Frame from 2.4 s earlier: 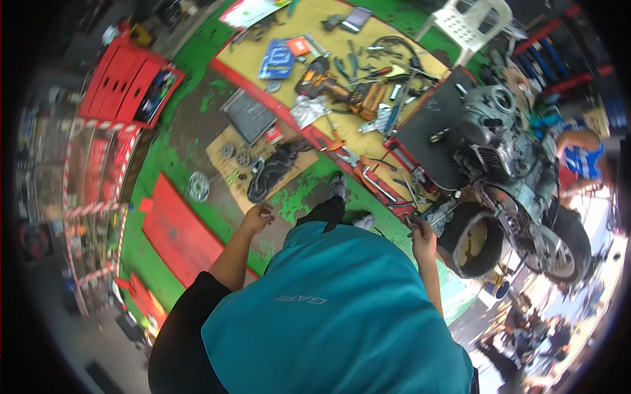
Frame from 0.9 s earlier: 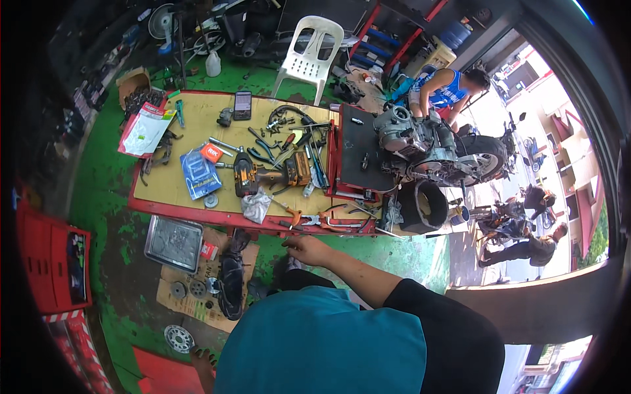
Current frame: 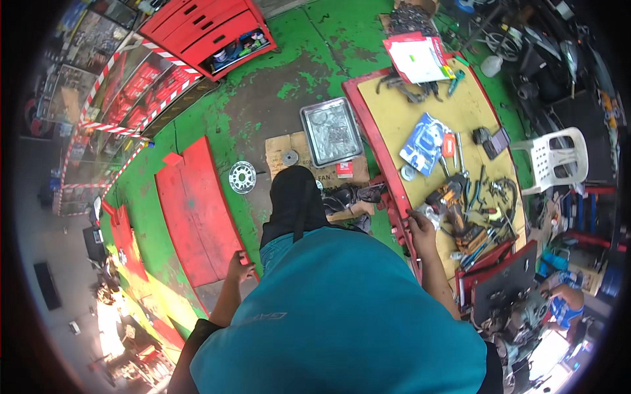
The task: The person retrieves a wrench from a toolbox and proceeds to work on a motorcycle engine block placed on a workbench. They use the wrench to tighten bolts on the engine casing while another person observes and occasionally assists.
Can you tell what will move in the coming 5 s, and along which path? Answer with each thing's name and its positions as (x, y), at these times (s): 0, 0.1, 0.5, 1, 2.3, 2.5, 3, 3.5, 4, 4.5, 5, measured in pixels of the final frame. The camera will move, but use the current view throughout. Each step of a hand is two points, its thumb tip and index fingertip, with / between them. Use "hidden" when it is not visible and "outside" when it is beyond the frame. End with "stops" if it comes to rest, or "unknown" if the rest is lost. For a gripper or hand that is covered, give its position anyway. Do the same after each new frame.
silver offset ring wrench: hidden hidden hidden hidden outside outside outside (203, 1) outside outside outside
red tool cabinet drawer: (182, 0) (182, 0) (182, 0) (182, 0) (186, 14) (186, 17) (190, 21) (194, 23) (197, 25) (201, 20) (200, 3)
left hand: (254, 264)/(245, 251) (255, 266)/(245, 253) (218, 196)/(224, 197) (187, 71)/(188, 71) (185, 41)/(199, 41) (182, 45)/(193, 47) (184, 50)/(190, 51) (185, 53)/(190, 54) (183, 53)/(189, 55) (177, 42)/(187, 46) (207, 1)/(212, 8)
right hand: (409, 218)/(406, 210) (405, 208)/(402, 201) (351, 124)/(349, 124) (330, 80)/(330, 82) (204, 7)/(208, 7) (202, 23)/(208, 20) (210, 15)/(211, 18) (209, 10)/(211, 10) outside outside outside

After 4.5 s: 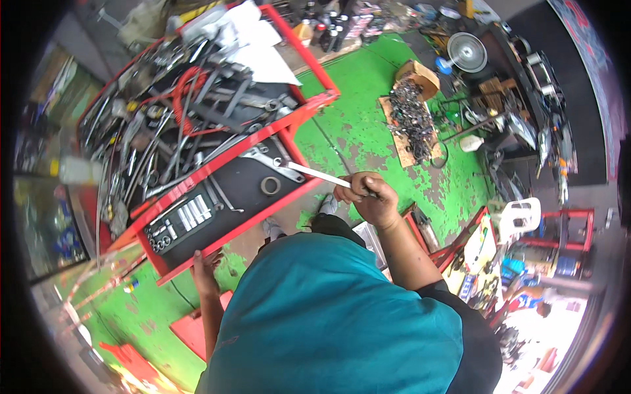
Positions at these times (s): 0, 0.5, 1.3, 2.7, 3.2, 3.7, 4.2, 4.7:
silver offset ring wrench: (320, 175) (431, 171) (514, 211) (522, 325) (508, 340) stops
red tool cabinet drawer: (227, 205) (216, 170) hidden hidden hidden hidden hidden hidden
white plastic chair: (518, 219) (518, 219) (518, 219) (518, 219) (522, 227) (531, 232) hidden hidden
left hand: (196, 249)/(215, 249) (238, 171)/(234, 166) (399, 113)/(390, 108) (502, 200)/(501, 198) (514, 241)/(513, 238) (505, 258)/(504, 258) (504, 270)/(501, 268) (497, 289)/(494, 290)
right hand: (371, 180)/(366, 198) (419, 188)/(420, 181) (503, 211)/(502, 210) (517, 326)/(512, 330) (503, 341)/(500, 343) (505, 337)/(501, 340) stops

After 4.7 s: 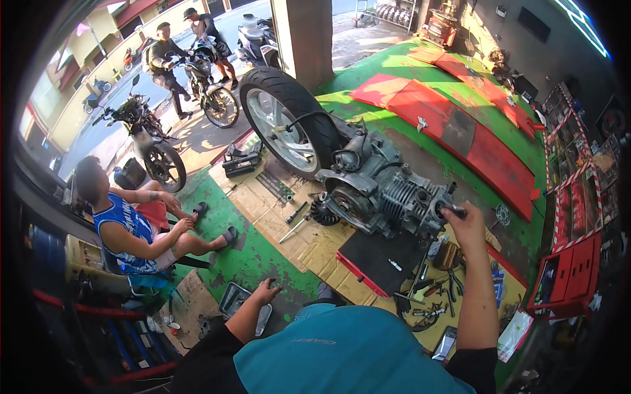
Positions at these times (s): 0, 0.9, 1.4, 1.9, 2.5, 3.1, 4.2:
silver offset ring wrench: (455, 211) (456, 213) (450, 209) (446, 209) (446, 208) (445, 211) (440, 206)
left hand: (282, 286)/(274, 279) (282, 287)/(274, 281) (292, 306)/(280, 301) (293, 297)/(283, 292) (292, 292)/(282, 286) (289, 291)/(281, 285) (391, 235)/(395, 215)

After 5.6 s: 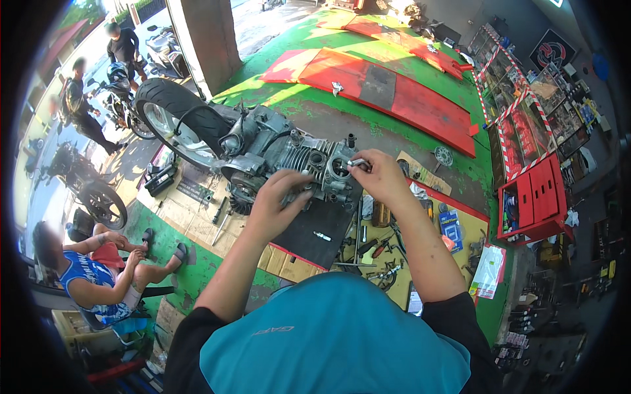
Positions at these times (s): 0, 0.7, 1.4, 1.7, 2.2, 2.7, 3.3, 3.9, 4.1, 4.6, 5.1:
silver offset ring wrench: (358, 164) (355, 164) (352, 162) (346, 163) (352, 164) (363, 166) (406, 282) (385, 250) (395, 249) (409, 253) (419, 238)
left hand: (309, 196)/(310, 177) (337, 186)/(338, 162) (336, 187)/(338, 154) (335, 187)/(337, 148) (336, 190)/(336, 161) (338, 191)/(337, 165) (329, 186)/(336, 161) (323, 193)/(326, 161) (328, 183)/(331, 163) (325, 165)/(326, 161) (322, 164)/(327, 162)
right hand: (352, 168)/(355, 159) (345, 172)/(352, 163) (344, 170)/(350, 160) (340, 172)/(346, 163) (349, 170)/(351, 162) (358, 171)/(362, 165) (400, 280)/(404, 282) (386, 252)/(388, 254) (393, 251)/(396, 253) (412, 259)/(415, 262) (426, 242)/(425, 243)

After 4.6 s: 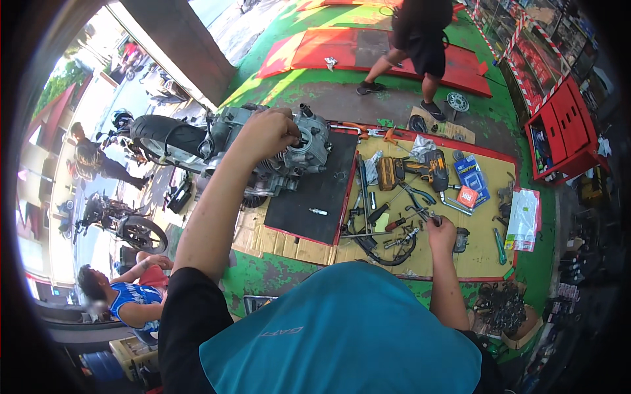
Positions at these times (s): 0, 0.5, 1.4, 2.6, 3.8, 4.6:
silver offset ring wrench: (426, 213) (426, 195) (331, 160) (268, 156) (299, 169) (262, 138)
thin metal feeler gauge: hidden hidden hidden (364, 167) (322, 194) (332, 153)
left hand: (292, 142)/(294, 137) (290, 141)/(295, 137) (322, 165)/(325, 152) (272, 156)/(266, 145) (307, 176)/(304, 159) (267, 144)/(268, 133)
right hand: (430, 218)/(434, 222) (433, 198)/(434, 199) (351, 166)/(348, 170) (365, 176)/(358, 178) (342, 218)/(332, 201) (341, 163)/(340, 174)

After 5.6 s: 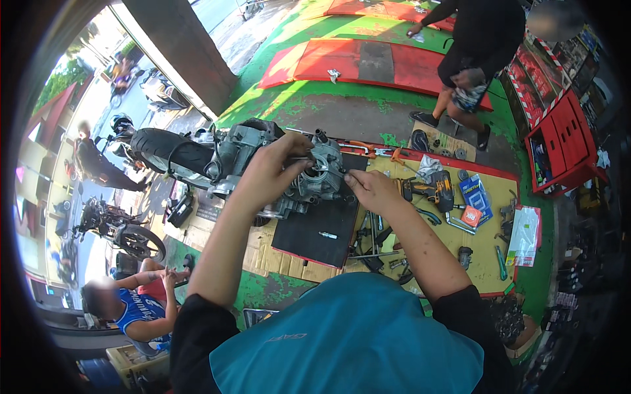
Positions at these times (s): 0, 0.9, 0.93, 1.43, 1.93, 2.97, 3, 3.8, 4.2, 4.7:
left hand: (305, 163)/(312, 144) (315, 168)/(326, 166) (316, 168)/(326, 165) (316, 164)/(325, 164) (320, 171)/(325, 163) (321, 162)/(324, 152) (320, 160)/(321, 149) (323, 171)/(316, 162) (322, 167)/(324, 156) (322, 167)/(319, 162)

